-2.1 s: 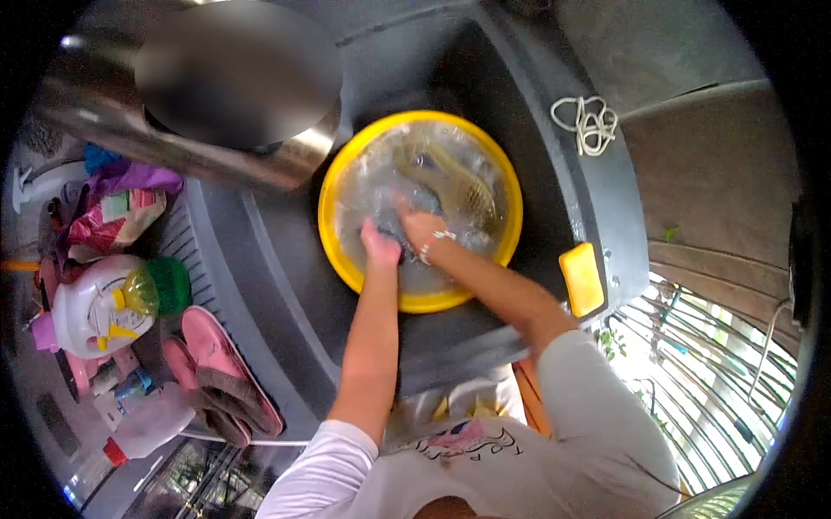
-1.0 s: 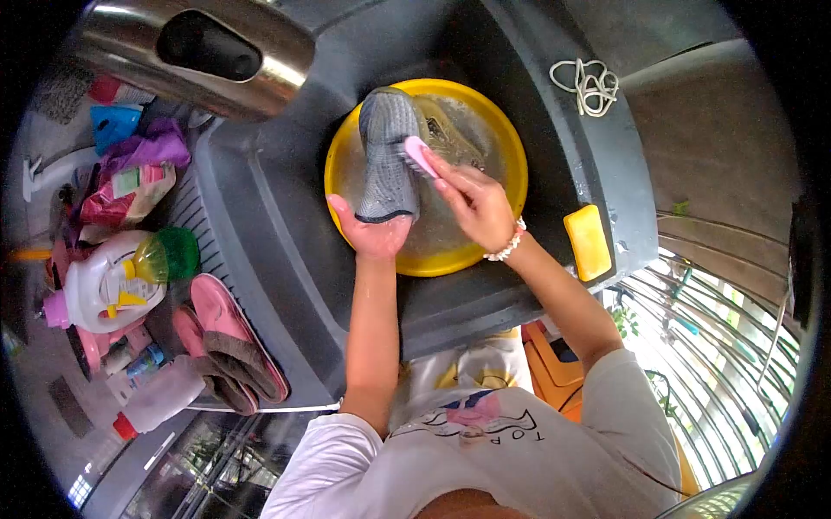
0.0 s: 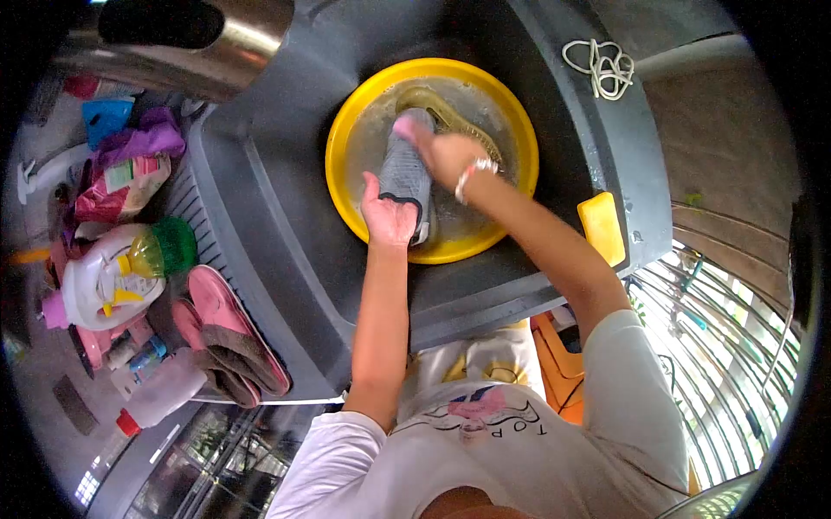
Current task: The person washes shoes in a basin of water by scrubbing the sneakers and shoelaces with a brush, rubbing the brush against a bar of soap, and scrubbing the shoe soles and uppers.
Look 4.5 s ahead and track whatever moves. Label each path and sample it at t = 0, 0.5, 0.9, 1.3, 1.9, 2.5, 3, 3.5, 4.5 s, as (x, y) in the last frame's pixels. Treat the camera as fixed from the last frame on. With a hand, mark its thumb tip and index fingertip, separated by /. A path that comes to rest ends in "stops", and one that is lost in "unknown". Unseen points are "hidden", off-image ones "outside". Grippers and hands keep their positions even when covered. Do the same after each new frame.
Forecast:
gray knit sneaker: (406, 171) (395, 158) (405, 173) (403, 130) (406, 146) (393, 144) (394, 133) (372, 171) (360, 182)
pink scrub brush: (410, 131) (378, 193) (409, 139) (404, 104) (403, 116) (396, 109) (374, 158) (414, 114) (333, 217)
left hand: (369, 169)/(391, 155) (358, 189)/(375, 175) (362, 183)/(385, 159) (373, 136)/(399, 124) (354, 156)/(386, 137) (317, 157)/(371, 126) (343, 152)/(387, 134) (405, 176)/(389, 164) (393, 195)/(382, 179)
right hand: (411, 144)/(422, 143) (391, 207)/(393, 196) (417, 146)/(417, 136) (418, 129)/(410, 102) (416, 146)/(410, 118) (413, 146)/(405, 117) (399, 180)/(388, 148) (430, 137)/(428, 112) (359, 224)/(338, 205)

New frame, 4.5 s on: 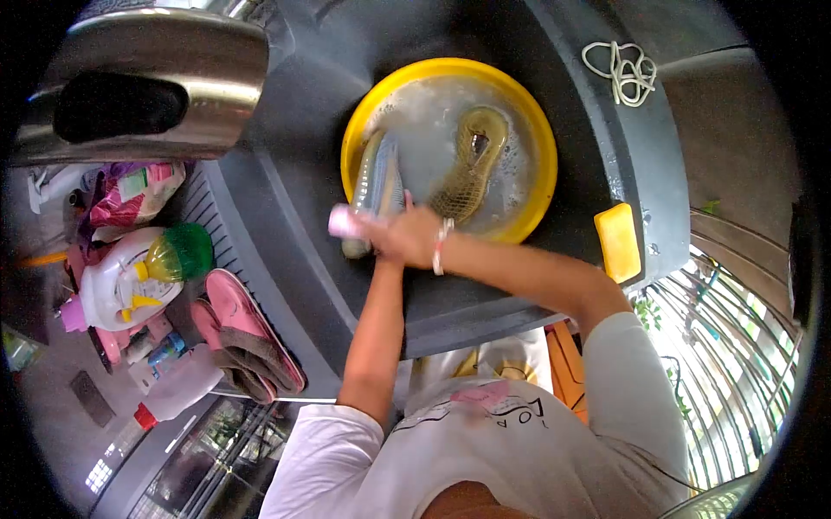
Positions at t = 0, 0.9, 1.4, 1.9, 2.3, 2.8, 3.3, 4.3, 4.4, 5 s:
gray knit sneaker: (377, 184) (371, 193) (377, 195) (369, 197) (377, 171) (380, 184) (403, 199) (452, 181) (468, 176) (496, 183)
pink scrub brush: (348, 223) (395, 154) (384, 134) (354, 161) (416, 139) (405, 142) (384, 161) (463, 136) (510, 120) (535, 166)
left hand: (409, 197)/(398, 181) (380, 188)/(391, 174) (366, 202)/(380, 181) (367, 207)/(385, 184) (333, 200)/(359, 177) (370, 196)/(376, 182) (387, 186)/(395, 177) (448, 198)/(440, 190) (459, 197)/(458, 192) (481, 190)/(476, 188)
right hand: (374, 230)/(353, 211) (407, 170)/(396, 148) (395, 150)/(389, 133) (380, 158)/(380, 141) (419, 125)/(410, 149) (425, 178)/(414, 147) (394, 177)/(391, 161) (485, 165)/(470, 130) (522, 162)/(521, 120) (536, 193)/(532, 147)

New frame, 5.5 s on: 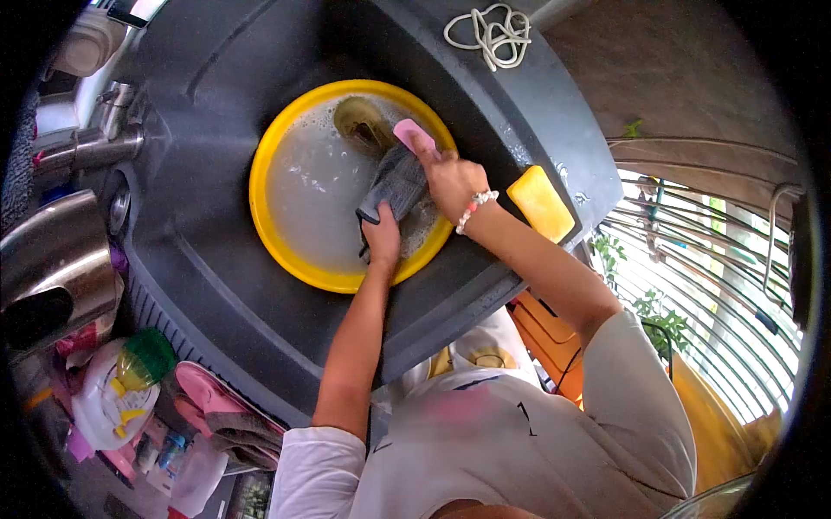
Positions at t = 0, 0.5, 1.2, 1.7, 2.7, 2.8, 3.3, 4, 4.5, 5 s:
gray knit sneaker: (397, 186) (372, 173) (337, 171) (344, 174) (341, 210) (346, 216) (374, 193) (341, 157) (338, 170) (339, 178)
pink scrub brush: (413, 136) (392, 137) (344, 207) (369, 218) (421, 237) (416, 233) (415, 169) (344, 157) (388, 179) (374, 169)
left hand: (381, 200)/(380, 196) (355, 195)/(356, 190) (315, 190)/(340, 181) (316, 189)/(344, 172) (376, 239)/(370, 226) (378, 236)/(372, 227) (358, 189)/(375, 186) (314, 174)/(334, 163) (320, 168)/(322, 168) (307, 177)/(318, 174)
right hand: (429, 170)/(412, 129) (411, 166)/(386, 128) (377, 212)/(343, 201) (393, 234)/(367, 212) (434, 247)/(426, 225) (429, 247)/(409, 222) (440, 205)/(416, 170) (365, 186)/(346, 152) (402, 198)/(397, 176) (391, 189)/(389, 165)

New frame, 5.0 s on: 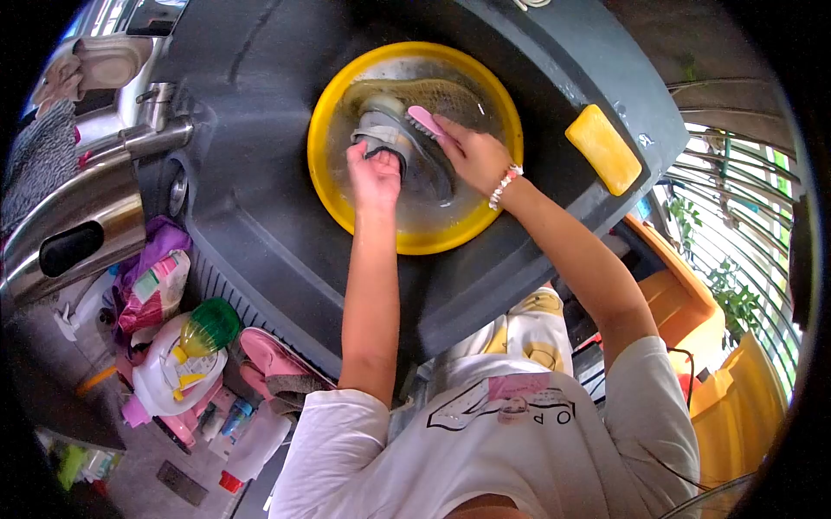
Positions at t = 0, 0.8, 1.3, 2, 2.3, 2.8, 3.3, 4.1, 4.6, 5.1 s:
gray knit sneaker: (392, 138) (446, 170) (442, 173) (415, 120) (455, 152) (477, 160) (471, 165) (483, 171) stops
pink scrub brush: (425, 123) (457, 181) (448, 162) (564, 156) (610, 157) (629, 173) (615, 139) (607, 151) (624, 160) (629, 173)
yellow bar of soap: (604, 149) (604, 149) (604, 149) (604, 149) (604, 149) (616, 178) (599, 144) (594, 151) (603, 153) (604, 157)
left hand: (360, 139)/(371, 136) (443, 178)/(450, 165) (429, 164)/(429, 153) (423, 145)/(421, 134) (460, 149)/(445, 141) (469, 143)/(477, 143) (475, 144)/(480, 146) (595, 169)/(586, 105) (602, 172)/(616, 124) (601, 174)/(619, 133)
right hand: (445, 141)/(439, 118) (476, 182)/(456, 173) (490, 176)/(481, 159) (603, 186)/(603, 150) (640, 205)/(627, 161) (659, 223)/(645, 178) (616, 191)/(628, 139) (617, 193)/(626, 154) (645, 203)/(640, 163) (652, 216)/(643, 172)

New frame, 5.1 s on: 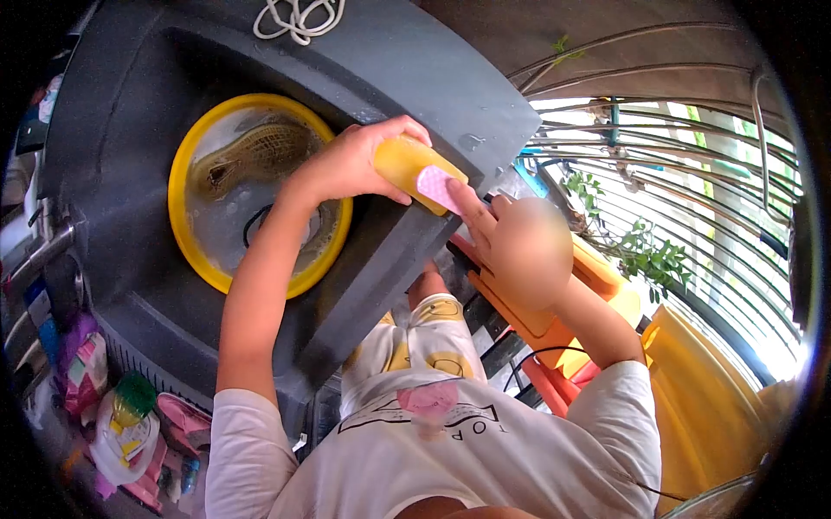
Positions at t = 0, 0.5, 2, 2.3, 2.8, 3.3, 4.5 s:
gray knit sneaker: (262, 230) (262, 230) (238, 258) (244, 295) (206, 374) (202, 354) (186, 274)
pink scrub brush: (440, 188) (445, 193) (266, 256) (277, 219) (253, 243) (250, 231) (173, 295)
left hand: (407, 198)/(423, 146) (408, 202)/(425, 151) (306, 226)/(294, 221) (250, 268)/(257, 245) (194, 350)/(202, 330) (195, 342)/(201, 322) (202, 279)/(214, 251)
right hand: (484, 226)/(453, 185) (500, 231)/(464, 186) (299, 287)/(286, 280) (297, 249)/(286, 229) (268, 241)/(278, 257) (242, 212)/(237, 227) (210, 287)/(159, 287)

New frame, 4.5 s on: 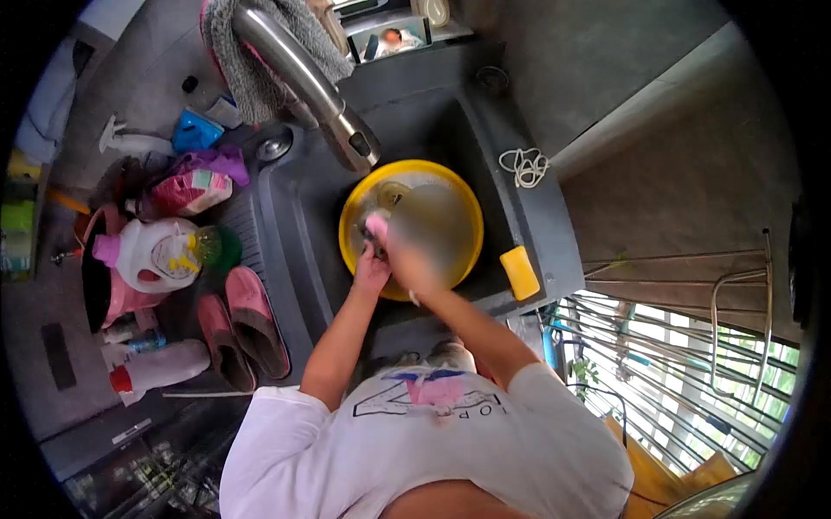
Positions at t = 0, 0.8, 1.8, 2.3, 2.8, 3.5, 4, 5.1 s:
gray knit sneaker: (373, 227) (396, 218) (383, 228) (383, 220) (399, 219) (442, 214) (443, 211) (448, 206)
pink scrub brush: (378, 228) (400, 232) (409, 251) (404, 236) (407, 203) (454, 206) (462, 195) (438, 202)
left hand: (364, 239)/(382, 233) (399, 242)/(397, 237) (380, 245)/(374, 241) (364, 213)/(375, 210) (379, 208)/(391, 204) (445, 205)/(449, 206) (437, 206)/(441, 206) (416, 185)/(440, 198)
right hand: (397, 245)/(385, 217) (412, 254)/(397, 229) (420, 271)/(408, 247) (417, 259)/(399, 232) (411, 221)/(403, 200) (450, 222)/(453, 203) (458, 215)/(466, 197) (434, 218)/(438, 203)

